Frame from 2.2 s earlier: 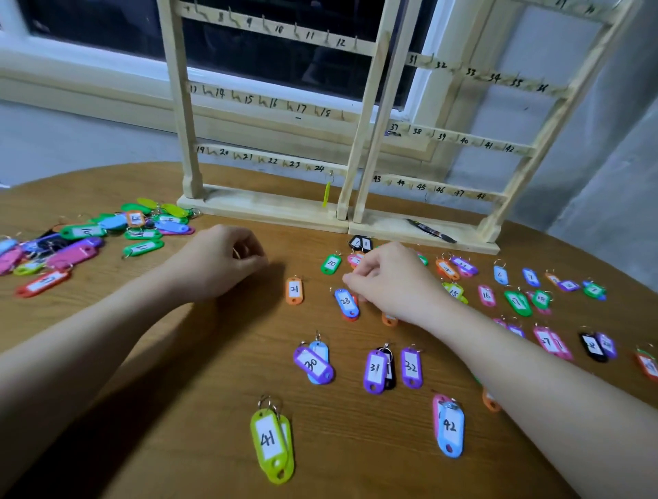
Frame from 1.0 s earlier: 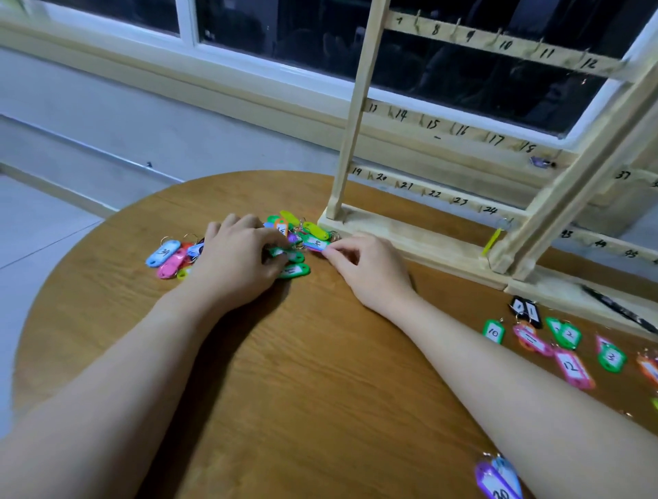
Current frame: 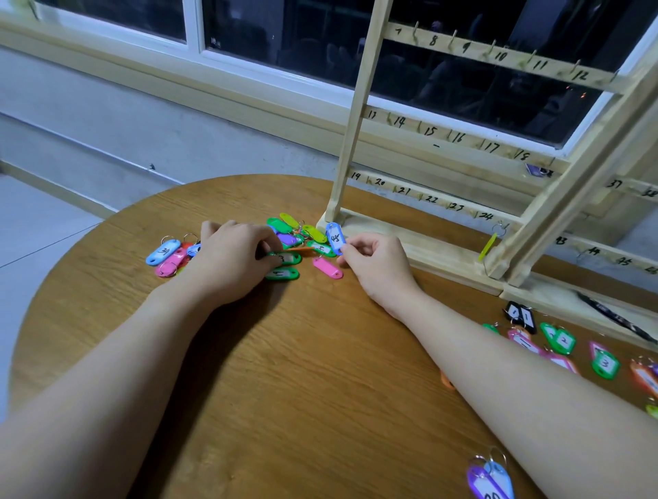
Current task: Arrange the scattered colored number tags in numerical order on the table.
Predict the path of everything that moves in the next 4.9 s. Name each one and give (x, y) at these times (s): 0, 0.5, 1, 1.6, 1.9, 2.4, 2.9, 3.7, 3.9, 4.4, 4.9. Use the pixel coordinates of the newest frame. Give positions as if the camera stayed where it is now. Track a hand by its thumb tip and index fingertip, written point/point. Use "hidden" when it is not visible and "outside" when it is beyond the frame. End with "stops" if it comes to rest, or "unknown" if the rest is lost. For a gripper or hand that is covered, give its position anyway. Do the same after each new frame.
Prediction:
blue key tag numbered 45: (335, 238) (333, 245) (369, 233) (544, 339) (596, 388) outside outside outside outside stops
green key tag numbered 20: (287, 258) (291, 249) (300, 256) (406, 345) stops
left hand: (282, 247)/(279, 243) (271, 237)/(283, 221) (286, 253)/(296, 250) (412, 328)/(425, 328) (430, 328)/(423, 313) (593, 428)/(585, 396) outside outside outside (355, 373)/(358, 363) (276, 286)/(275, 270)
right hand: (346, 246)/(336, 254) (343, 247)/(337, 257) (372, 243)/(369, 246) (545, 348)/(551, 361) (605, 395)/(605, 418) outside outside outside outside (556, 400)/(560, 406) (350, 289)/(349, 283)

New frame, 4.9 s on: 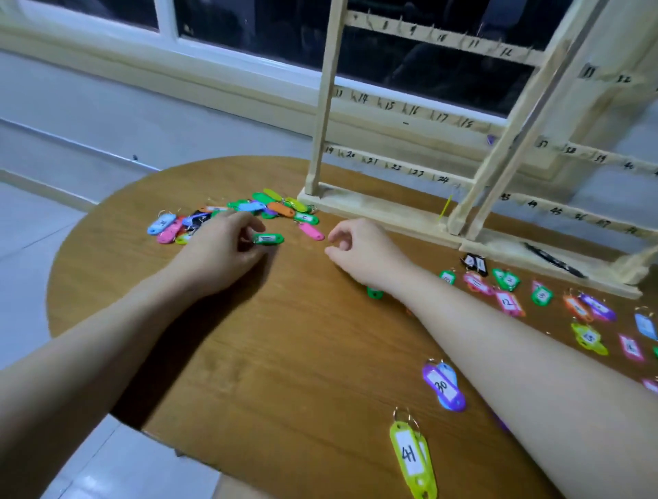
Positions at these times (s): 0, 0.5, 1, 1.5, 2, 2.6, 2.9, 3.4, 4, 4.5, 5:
pink key tag numbered 7: (311, 231) (306, 225) (314, 223) (308, 224) (460, 227) outside outside outside outside stops
green key tag numbered 19: (267, 239) (272, 239) (269, 235) (268, 223) (374, 171) (540, 277) (632, 280) outside outside outside outside
left hand: (263, 246)/(261, 233) (267, 232)/(268, 233) (264, 232)/(262, 227) (257, 227)/(259, 211) (353, 181)/(348, 180) (492, 276)/(484, 281) (563, 284)/(566, 283) (595, 298)/(611, 293) outside outside (614, 261)/(616, 266)
right hand: (327, 246)/(327, 242) (309, 223)/(320, 240) (326, 231)/(313, 239) (322, 228)/(310, 238) (470, 236)/(460, 236) outside outside outside outside outside outside

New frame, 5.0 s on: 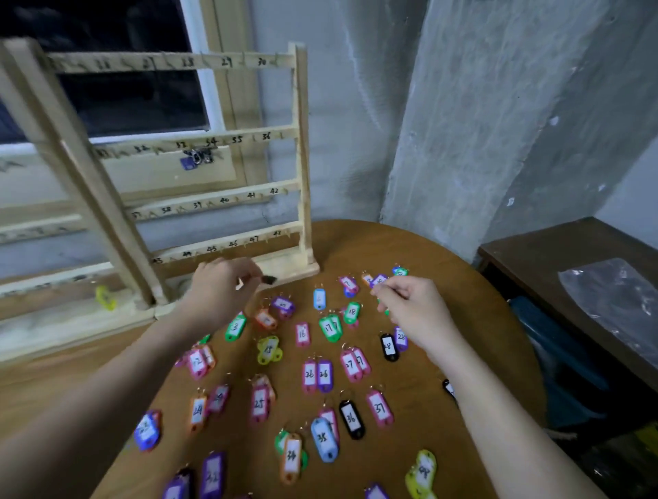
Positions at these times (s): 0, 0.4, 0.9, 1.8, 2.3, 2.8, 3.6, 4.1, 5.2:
purple key tag numbered 13: hidden hidden hidden hidden outside outside outside outside (34, 463)
left hand: (255, 279)/(261, 280) (42, 376)/(44, 368) outside outside outside outside outside outside (3, 458)/(8, 456)
right hand: (376, 288)/(373, 301) (205, 309)/(203, 323) outside outside outside outside outside outside outside

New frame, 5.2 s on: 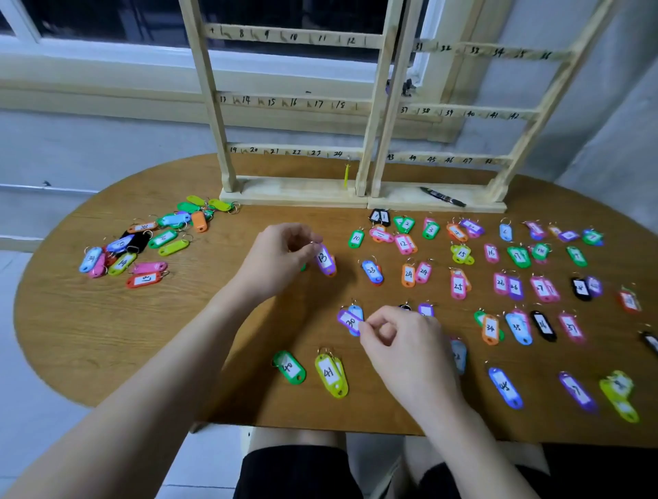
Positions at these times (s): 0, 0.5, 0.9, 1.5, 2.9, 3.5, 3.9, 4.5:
purple key tag numbered 13: (324, 259) (382, 236) (436, 241) (435, 249) stops
orange key tag numbered 39: (199, 221) (199, 221) (199, 221) (199, 221) hidden (205, 211) stops
green key tag numbered 10: (163, 238) (163, 238) (163, 238) (163, 238) (153, 242) (160, 235) (159, 231) (154, 215)
left hand: (317, 246)/(319, 246) (374, 232)/(377, 230) (430, 233)/(432, 232) (389, 214)/(392, 218) (167, 228)/(166, 224) (174, 230)/(165, 221) (177, 239)/(155, 212) (158, 221)/(162, 236)
right hand: (362, 319)/(372, 337) (438, 293)/(444, 315) (467, 286)/(473, 306) (450, 253)/(454, 273) (206, 210)/(211, 218) (210, 212)/(209, 221) stops

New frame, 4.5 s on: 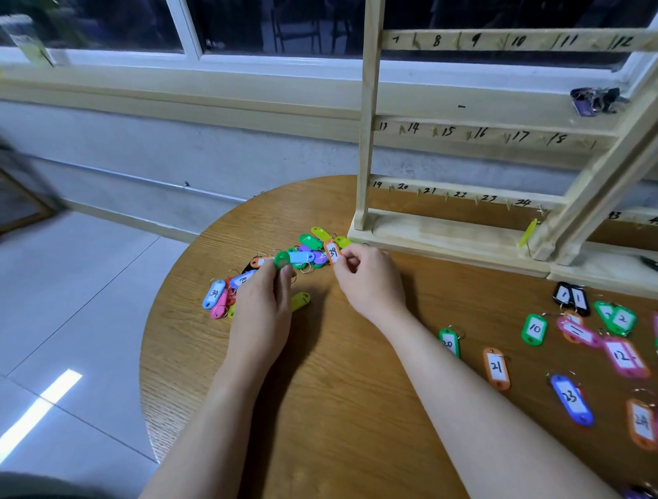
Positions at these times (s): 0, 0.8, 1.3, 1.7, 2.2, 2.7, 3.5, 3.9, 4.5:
orange key tag numbered 39: (332, 252) (428, 280) outside outside outside outside outside outside outside
green key tag numbered 10: (282, 260) (339, 280) (510, 309) (542, 328) stops
left hand: (284, 268)/(287, 287) (329, 289)/(327, 293) (499, 314)/(495, 316) (530, 318)/(532, 326) (530, 313)/(526, 306) outside outside outside outside
right hand: (340, 254)/(335, 265) (431, 288)/(430, 303) outside outside outside outside outside outside outside

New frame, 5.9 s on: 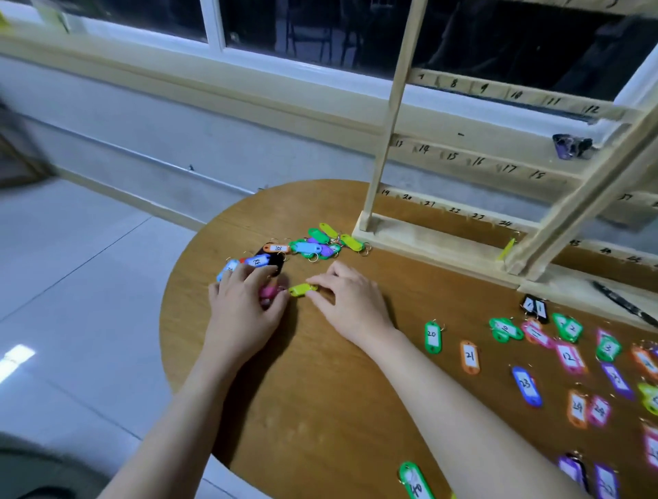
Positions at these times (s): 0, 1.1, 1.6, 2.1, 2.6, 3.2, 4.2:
yellow key tag numbered 14: (302, 290) (337, 266) (327, 276) (330, 275) (326, 276) (449, 342) outside
pink key tag numbered 13: (269, 289) (275, 288) (276, 288) (279, 288) (270, 279) (387, 301) (644, 381)
left hand: (286, 291)/(277, 273) (291, 284)/(295, 283) (290, 284)/(283, 300) (272, 280)/(273, 302) (270, 281)/(275, 287) (387, 298)/(397, 304) (626, 357)/(631, 358)
right hand: (307, 288)/(305, 280) (336, 275)/(342, 278) (339, 269)/(334, 277) (336, 272)/(335, 268) (337, 267)/(329, 270) (441, 320)/(445, 326) outside

